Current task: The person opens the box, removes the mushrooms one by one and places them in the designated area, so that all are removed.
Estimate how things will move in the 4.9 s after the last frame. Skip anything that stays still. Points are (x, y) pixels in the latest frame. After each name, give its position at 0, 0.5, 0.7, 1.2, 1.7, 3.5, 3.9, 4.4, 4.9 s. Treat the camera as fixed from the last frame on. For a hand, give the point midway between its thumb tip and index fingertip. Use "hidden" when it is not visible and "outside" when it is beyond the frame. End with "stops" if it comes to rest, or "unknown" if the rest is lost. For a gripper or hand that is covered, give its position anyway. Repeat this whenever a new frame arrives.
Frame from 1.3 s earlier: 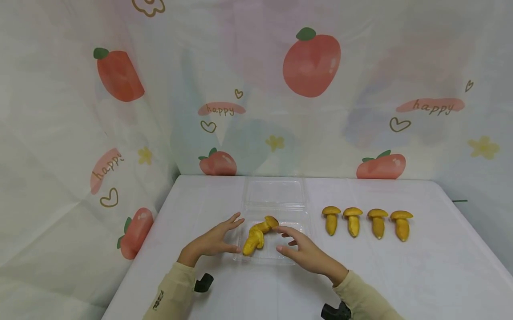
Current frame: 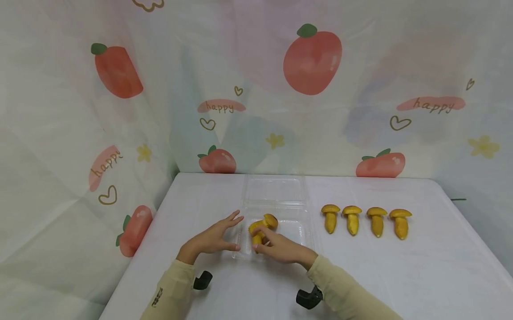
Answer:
yellow toy mushroom: (257, 236) (267, 223) (269, 223) (277, 223) (288, 221) (336, 216) (354, 216) (370, 216) (386, 219)
right hand: (262, 240) (273, 228) (274, 227) (285, 226) (296, 224) (345, 213) (362, 212) (377, 212) (395, 214)

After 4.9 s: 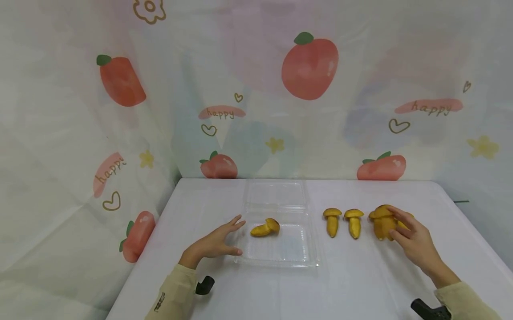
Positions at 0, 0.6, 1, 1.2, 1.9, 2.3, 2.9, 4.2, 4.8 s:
yellow toy mushroom: (387, 221) (403, 222) (416, 221) (422, 221) (431, 228) (429, 225) stops
right hand: (396, 216) (413, 218) (425, 216) (430, 216) (442, 221) (441, 221) (442, 221) (452, 209) (423, 206)

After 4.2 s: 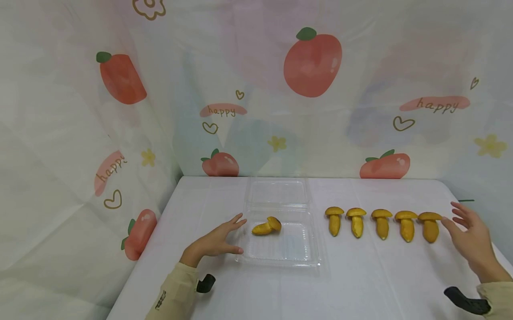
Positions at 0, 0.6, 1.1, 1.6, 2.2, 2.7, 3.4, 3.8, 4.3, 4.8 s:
right hand: (457, 209) (427, 206) (400, 208) (379, 211) (359, 213) (332, 218) (303, 221) (291, 224) (283, 227) (277, 228)

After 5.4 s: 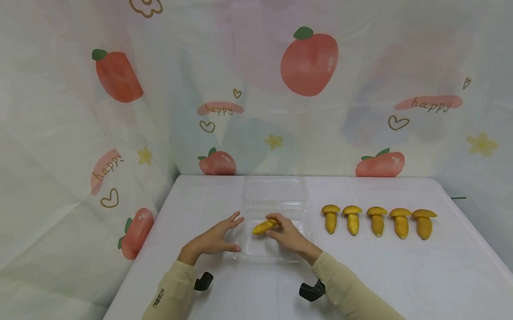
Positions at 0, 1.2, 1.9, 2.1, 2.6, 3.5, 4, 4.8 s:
yellow toy mushroom: (267, 226) (283, 227) (298, 226) (304, 226) (332, 227) (358, 228) (379, 227) (410, 227)
right hand: (276, 223) (289, 220) (303, 220) (309, 220) (337, 220) (363, 220) (382, 220) (412, 220)

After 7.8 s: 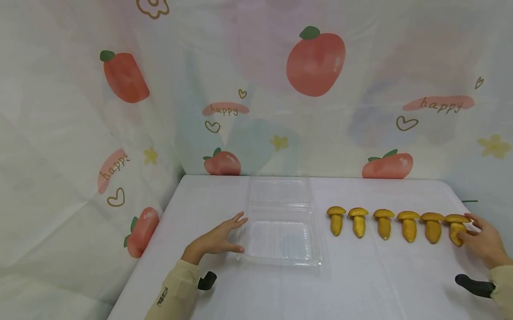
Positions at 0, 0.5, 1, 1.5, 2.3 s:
right hand: (472, 224) (482, 222) (475, 212) (452, 211) (421, 217)

